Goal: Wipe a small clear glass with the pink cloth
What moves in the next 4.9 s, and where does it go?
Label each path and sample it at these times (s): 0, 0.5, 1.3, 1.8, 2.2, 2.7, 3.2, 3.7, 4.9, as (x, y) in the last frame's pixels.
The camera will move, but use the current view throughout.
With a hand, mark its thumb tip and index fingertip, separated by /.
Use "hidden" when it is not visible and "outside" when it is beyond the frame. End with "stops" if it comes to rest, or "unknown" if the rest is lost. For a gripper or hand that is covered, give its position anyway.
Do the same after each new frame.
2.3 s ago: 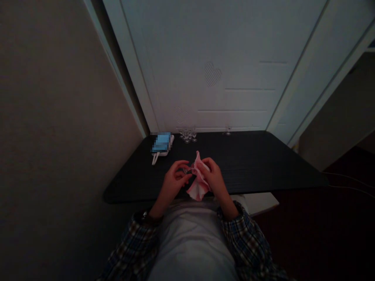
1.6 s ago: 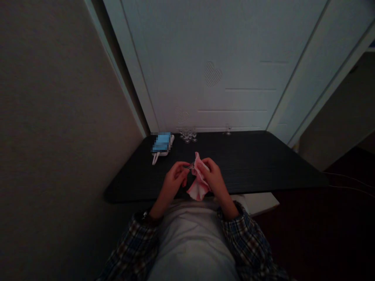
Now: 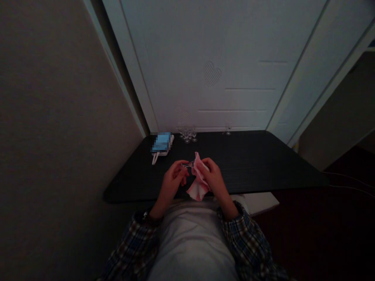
left hand: (188, 168)/(188, 163) (188, 170)/(187, 164) (186, 170)/(185, 167) (191, 175)/(194, 177) (192, 175)/(194, 178) (192, 176)/(196, 178) (193, 177)/(190, 164) (196, 182)/(192, 162) (193, 174)/(186, 160)
right hand: (199, 164)/(198, 166) (199, 164)/(198, 167) (199, 164)/(199, 167) (198, 166)/(198, 168) (200, 165)/(200, 163) (202, 162)/(201, 162) (201, 163)/(196, 162) (201, 164)/(196, 162) (195, 169)/(190, 163)

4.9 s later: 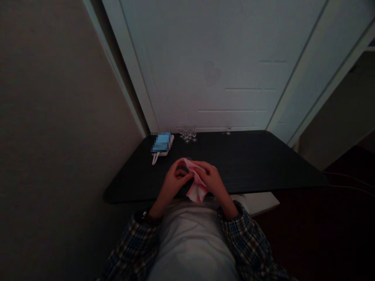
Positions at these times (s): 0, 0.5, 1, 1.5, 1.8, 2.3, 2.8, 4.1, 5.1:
right hand: (195, 169)/(189, 163) (196, 169)/(190, 165) (198, 167)/(196, 161) (196, 167)/(193, 167) (196, 169)/(192, 167) (200, 165)/(198, 164) (195, 170)/(192, 167) (196, 170)/(192, 168) (200, 166)/(198, 164)

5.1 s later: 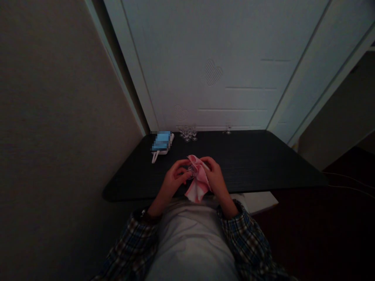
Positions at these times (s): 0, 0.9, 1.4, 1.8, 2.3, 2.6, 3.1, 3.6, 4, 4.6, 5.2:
left hand: (191, 172)/(190, 163) (190, 170)/(188, 162) (189, 169)/(187, 162) (190, 170)/(186, 161) (189, 170)/(187, 161) (187, 168)/(182, 158) (187, 168)/(179, 156) (188, 169)/(181, 157) (191, 172)/(185, 159) (190, 171)/(183, 158) (190, 170)/(186, 159)
right hand: (200, 165)/(198, 163) (194, 168)/(192, 166) (194, 168)/(192, 166) (198, 167)/(195, 165) (198, 166)/(195, 165) (194, 168)/(192, 167) (193, 168)/(191, 167) (193, 169)/(191, 168) (197, 167)/(194, 166) (195, 168)/(192, 166) (194, 167)/(191, 167)

